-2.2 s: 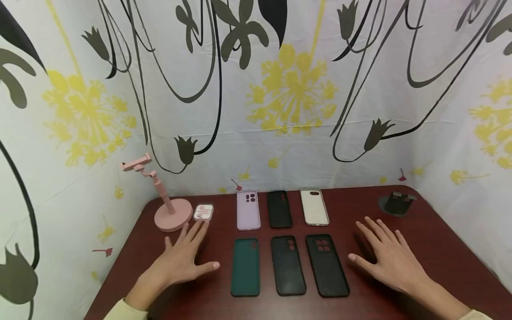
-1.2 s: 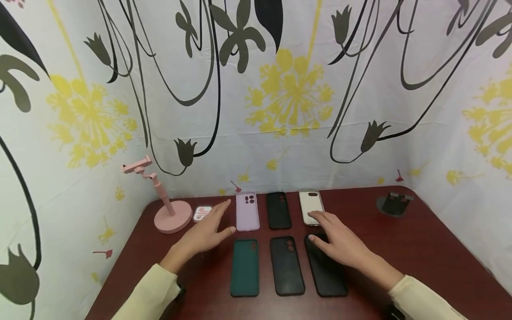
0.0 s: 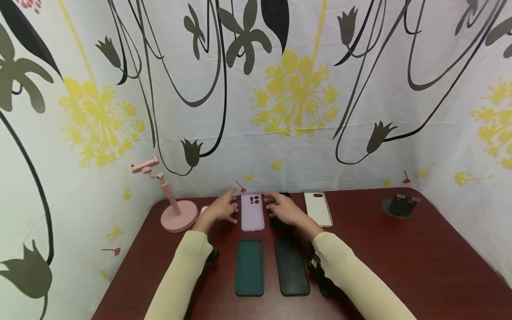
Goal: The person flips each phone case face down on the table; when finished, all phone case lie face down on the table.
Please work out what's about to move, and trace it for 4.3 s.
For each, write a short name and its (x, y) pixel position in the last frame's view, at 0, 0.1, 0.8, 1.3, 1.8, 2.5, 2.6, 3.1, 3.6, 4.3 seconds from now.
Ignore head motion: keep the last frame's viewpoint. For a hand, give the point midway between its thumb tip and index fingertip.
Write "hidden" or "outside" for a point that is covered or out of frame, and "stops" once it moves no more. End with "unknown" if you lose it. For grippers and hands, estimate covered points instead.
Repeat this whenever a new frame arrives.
left hand: (241, 196) (242, 196) (248, 200) (248, 199) (248, 197) (245, 192) (246, 190) (250, 189) (256, 191) (257, 190)
right hand: (271, 201) (269, 199) (266, 204) (266, 203) (264, 203) (259, 200) (259, 200) (256, 198) (257, 198) (261, 199)

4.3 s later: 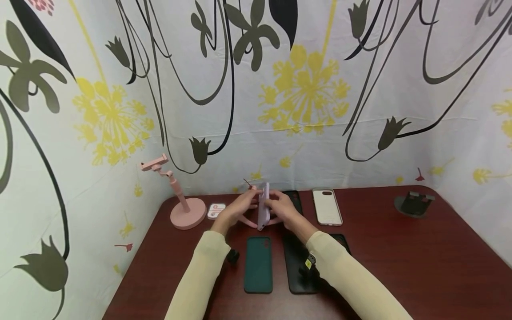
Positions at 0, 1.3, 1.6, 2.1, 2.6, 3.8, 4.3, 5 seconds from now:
left hand: (265, 188) (255, 196) (255, 196) (254, 200) (254, 203) (280, 188) (286, 190) (289, 190)
right hand: (269, 197) (270, 206) (271, 209) (273, 210) (272, 210) (298, 194) (302, 195) (303, 197)

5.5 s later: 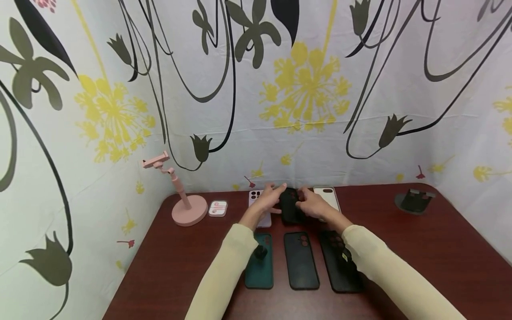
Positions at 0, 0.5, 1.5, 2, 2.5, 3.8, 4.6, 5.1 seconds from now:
right hand: (301, 196) (293, 197) (291, 199) (294, 196) (299, 193) (308, 190) (307, 202) (305, 201)

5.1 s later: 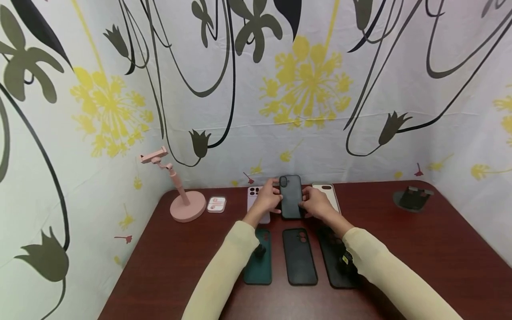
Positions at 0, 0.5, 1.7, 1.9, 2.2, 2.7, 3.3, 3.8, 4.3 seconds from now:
left hand: (286, 188) (285, 192) (295, 189) (302, 188) (313, 187) (319, 189) (322, 188) (324, 186) (320, 183)
right hand: (304, 199) (303, 199) (325, 189) (334, 189) (341, 190) (340, 192) (337, 193) stops

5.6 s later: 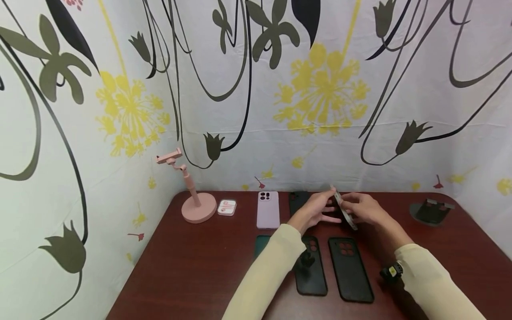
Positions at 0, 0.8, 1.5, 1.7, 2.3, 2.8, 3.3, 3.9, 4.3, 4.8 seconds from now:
left hand: (339, 190) (350, 195) (350, 196) (350, 196) (342, 201) (338, 203) (335, 204) (334, 204) (327, 208) (329, 207)
right hand: (345, 200) (353, 197) (361, 200) (361, 200) (361, 201) (358, 204) (356, 203) (354, 206) stops

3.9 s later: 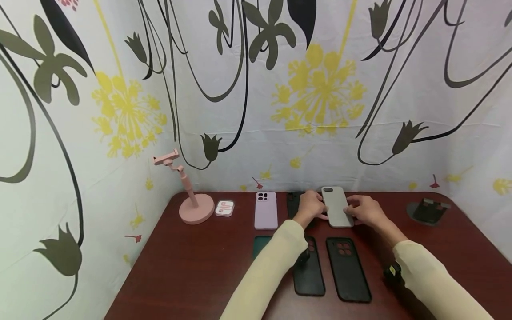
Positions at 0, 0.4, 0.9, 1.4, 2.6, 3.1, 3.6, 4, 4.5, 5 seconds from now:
left hand: (331, 204) (324, 208) (327, 207) (329, 200) (308, 211) (289, 223) (260, 232) (260, 243) stops
right hand: (351, 205) (349, 208) (350, 208) (353, 203) (307, 225) (298, 242) (284, 249) (279, 251) stops

